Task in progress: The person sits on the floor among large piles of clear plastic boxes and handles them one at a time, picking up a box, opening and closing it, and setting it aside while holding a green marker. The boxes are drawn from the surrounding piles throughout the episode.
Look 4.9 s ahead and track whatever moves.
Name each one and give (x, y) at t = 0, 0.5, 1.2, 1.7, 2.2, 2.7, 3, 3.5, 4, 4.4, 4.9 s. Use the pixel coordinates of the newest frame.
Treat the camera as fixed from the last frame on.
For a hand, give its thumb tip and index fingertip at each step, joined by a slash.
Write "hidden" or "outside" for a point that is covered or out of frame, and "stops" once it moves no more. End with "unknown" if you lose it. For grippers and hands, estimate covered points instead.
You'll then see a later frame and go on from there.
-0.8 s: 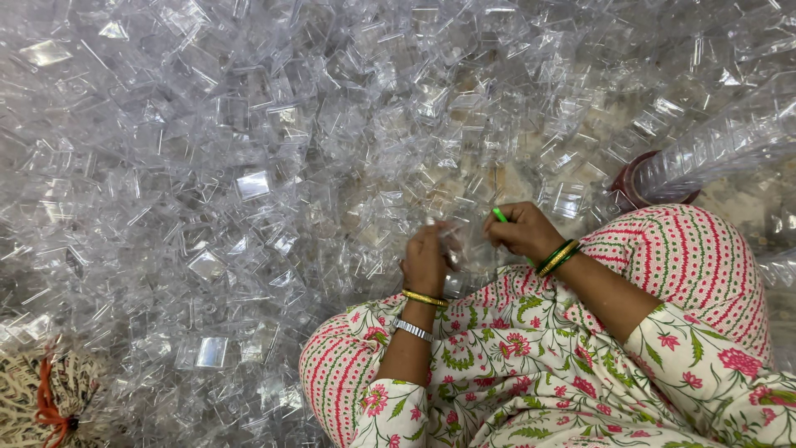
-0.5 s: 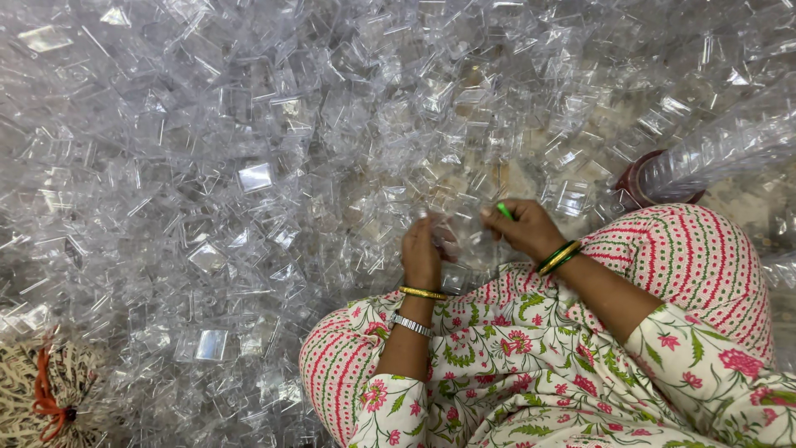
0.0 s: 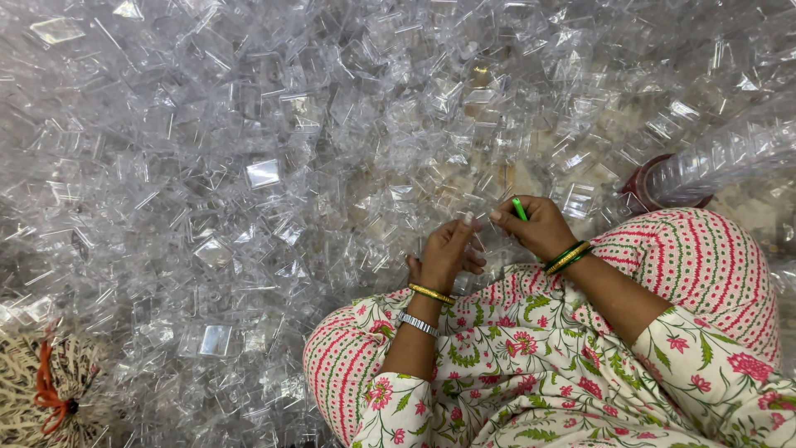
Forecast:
green marker: (520, 209) (517, 217) (493, 228) (502, 219) (512, 228) (520, 236) (527, 223) (529, 201) (516, 179) (507, 191) (545, 195)
clear plastic box: (479, 236) (467, 237) (462, 233) (460, 229) (451, 235) (450, 229) (446, 221) (478, 232) (461, 223) (467, 226) (459, 242)
left hand: (464, 218)/(478, 229) (439, 218)/(455, 227) (430, 220)/(463, 233) (423, 216)/(456, 224) (422, 215)/(438, 219) (437, 213)/(433, 209) (446, 217)/(428, 213) (493, 254)/(465, 213) (486, 236)/(451, 193) (486, 246)/(456, 201) (482, 240)/(453, 227)
right hand: (491, 214)/(494, 222) (492, 221)/(501, 226) (494, 224)/(499, 234) (503, 213)/(505, 224) (498, 232)/(497, 235) (515, 253)/(523, 221) (512, 232)/(527, 212) (502, 210)/(494, 188) (498, 177)/(497, 159) (491, 191)/(497, 182) (515, 174)/(507, 175)

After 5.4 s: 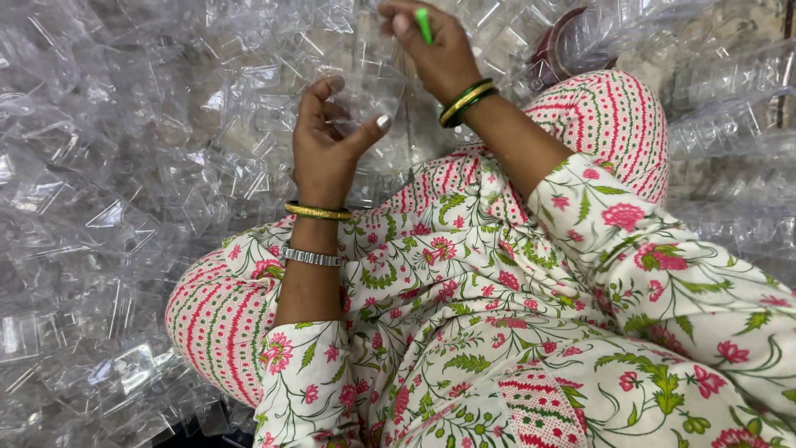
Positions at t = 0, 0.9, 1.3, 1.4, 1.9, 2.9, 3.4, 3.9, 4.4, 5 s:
green marker: (424, 26) (444, 34) (443, 33) (437, 11) (387, 61) (382, 68) (385, 79) (402, 107) (420, 84) (450, 39)
clear plastic box: (354, 108) (349, 112) (344, 102) (338, 103) (338, 90) (338, 96) (343, 101) (331, 97) (324, 100) (356, 109)
clear plastic box: (376, 50) (371, 72) hidden hidden hidden hidden hidden hidden hidden hidden
left hand: (383, 122)/(342, 83) (375, 119)/(332, 91) (376, 115)/(325, 81) (371, 111)/(313, 77) (362, 114)/(300, 55) (363, 123)/(304, 59) (361, 124)/(308, 61) (355, 120)/(291, 59) (363, 106)/(284, 70) (382, 130)/(326, 88)
right hand: (375, 26)/(365, 12) (400, 43)/(395, 35) (396, 36)/(394, 33) (400, 12)/(396, 17) (388, 47)/(396, 74) (386, 53)/(387, 84) (384, 61)/(392, 93) (388, 74)/(390, 106) (418, 105)/(418, 80) (409, 55)/(400, 44)

